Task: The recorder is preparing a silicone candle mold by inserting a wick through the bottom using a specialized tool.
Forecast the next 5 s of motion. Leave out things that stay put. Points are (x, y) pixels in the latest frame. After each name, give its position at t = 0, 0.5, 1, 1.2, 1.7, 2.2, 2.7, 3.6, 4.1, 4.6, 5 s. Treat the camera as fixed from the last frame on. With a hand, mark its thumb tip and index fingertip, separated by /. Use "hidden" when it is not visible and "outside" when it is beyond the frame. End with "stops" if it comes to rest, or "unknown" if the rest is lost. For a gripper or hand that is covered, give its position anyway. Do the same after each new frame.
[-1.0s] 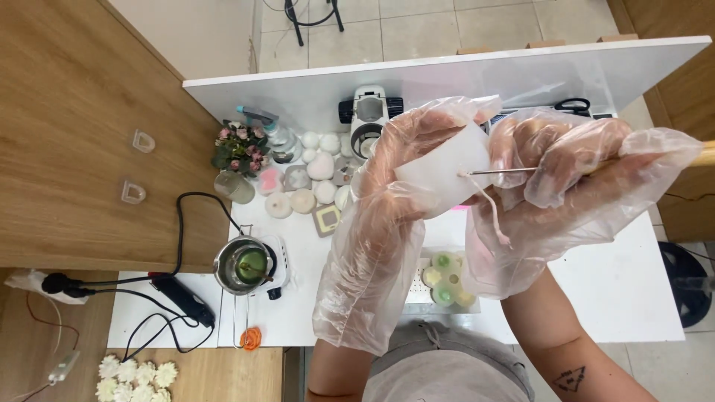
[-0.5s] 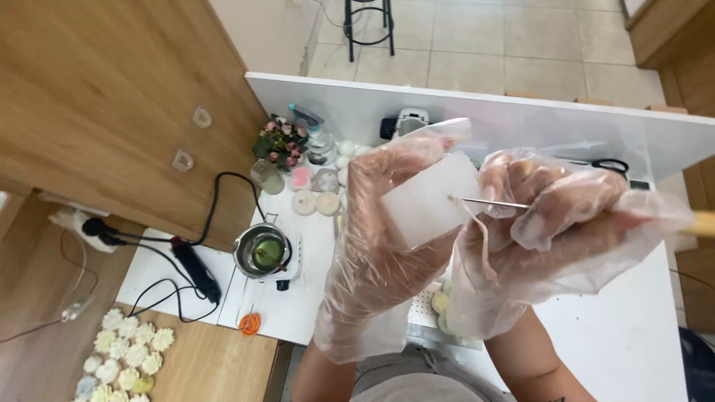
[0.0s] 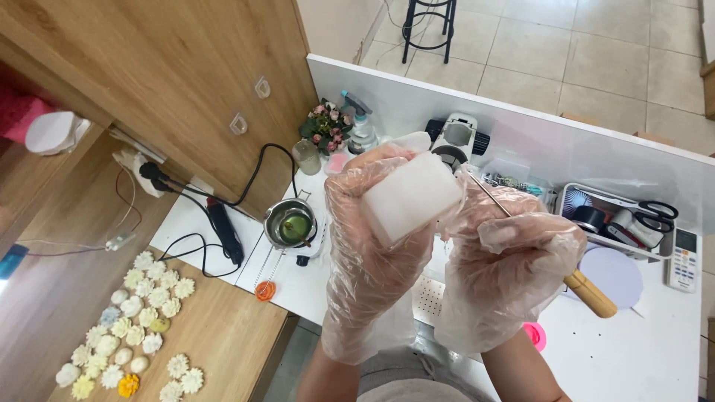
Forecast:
white silicone candle mold: (411, 198) (299, 231) (266, 269) (220, 295) (97, 356) (76, 363) (84, 363) (164, 322) (179, 317) (170, 320) (45, 386)
wooden-handled wick needle tool: (547, 252) (404, 252) (349, 266) (291, 289) (185, 324) (137, 336) (146, 331) (257, 267) (276, 258) (268, 264) (124, 313)
white wick string: (465, 214) (372, 179) (335, 200) (273, 228) (145, 286) (98, 301) (109, 296) (220, 225) (238, 216) (233, 218) (76, 271)
left hand: (440, 209)/(388, 175) (331, 233)/(279, 217) (286, 278)/(241, 252) (240, 304)/(194, 284) (109, 361)/(35, 375) (79, 368)/(17, 369) (74, 362)/(13, 375) (83, 345)/(14, 367) (78, 349)/(20, 369) (88, 346)/(14, 372) (59, 382)/(14, 395)
right hand: (553, 222)/(510, 252) (389, 254)/(410, 224) (298, 273)/(339, 247) (250, 304)/(279, 282) (162, 338)/(169, 313) (122, 356)/(111, 343) (125, 357)/(133, 335) (241, 251)/(231, 259) (261, 248)/(259, 260) (258, 245)/(238, 250) (96, 339)/(122, 298)

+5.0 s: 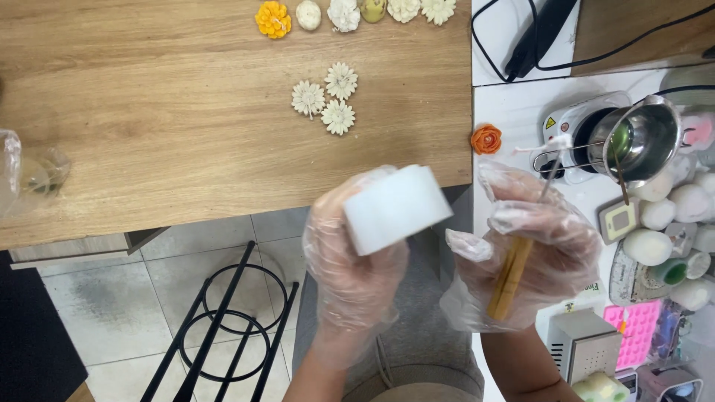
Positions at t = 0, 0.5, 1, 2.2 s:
white silicone candle mold: (397, 209) (262, 262) (363, 231) (428, 183)
wooden-handled wick needle tool: (524, 239) (423, 139) (429, 138) (520, 236)
left hand: (407, 219)/(370, 185) (261, 267)/(241, 254) (363, 230)/(351, 201) (402, 150)/(415, 149)
right hand: (475, 226)/(518, 210) (410, 124)/(407, 130) (410, 136)/(410, 132) (505, 211)/(497, 207)

